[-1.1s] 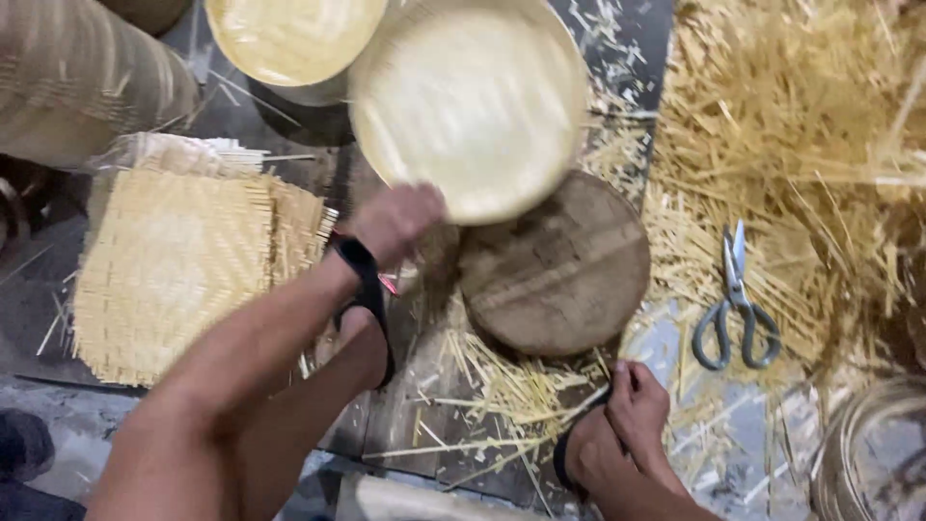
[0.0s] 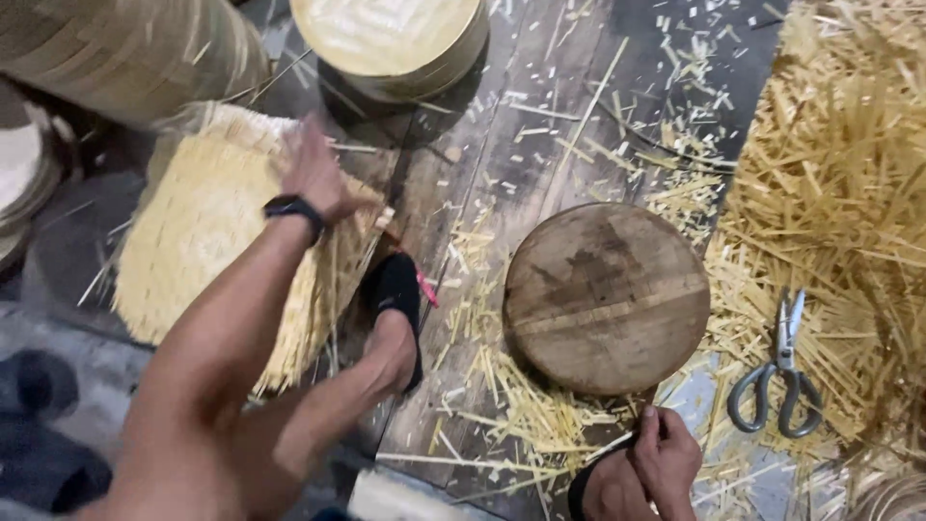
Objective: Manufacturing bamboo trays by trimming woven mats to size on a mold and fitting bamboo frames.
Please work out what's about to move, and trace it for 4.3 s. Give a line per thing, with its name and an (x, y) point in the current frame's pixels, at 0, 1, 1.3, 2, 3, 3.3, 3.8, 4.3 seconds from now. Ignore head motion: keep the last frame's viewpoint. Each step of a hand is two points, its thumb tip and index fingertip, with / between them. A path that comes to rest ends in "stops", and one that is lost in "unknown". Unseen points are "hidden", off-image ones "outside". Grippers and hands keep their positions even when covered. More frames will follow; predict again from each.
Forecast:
square woven bamboo mat: (217, 246) (204, 235) (239, 252) (234, 246) (242, 233) (237, 237) (106, 184) (599, 307)
left hand: (380, 203)/(312, 118) (267, 219)/(265, 228) (323, 267)/(285, 247) (332, 294)/(308, 287) (337, 251)/(309, 242) (317, 247)/(308, 254) (106, 257)/(117, 270) (558, 386)/(558, 386)
right hand: (647, 412)/(648, 414) (647, 406)/(642, 409) (648, 405)/(644, 407) (648, 404)/(643, 407) (655, 404)/(648, 403) (653, 403)/(648, 405) (662, 403)/(657, 404) (759, 372)/(722, 356)

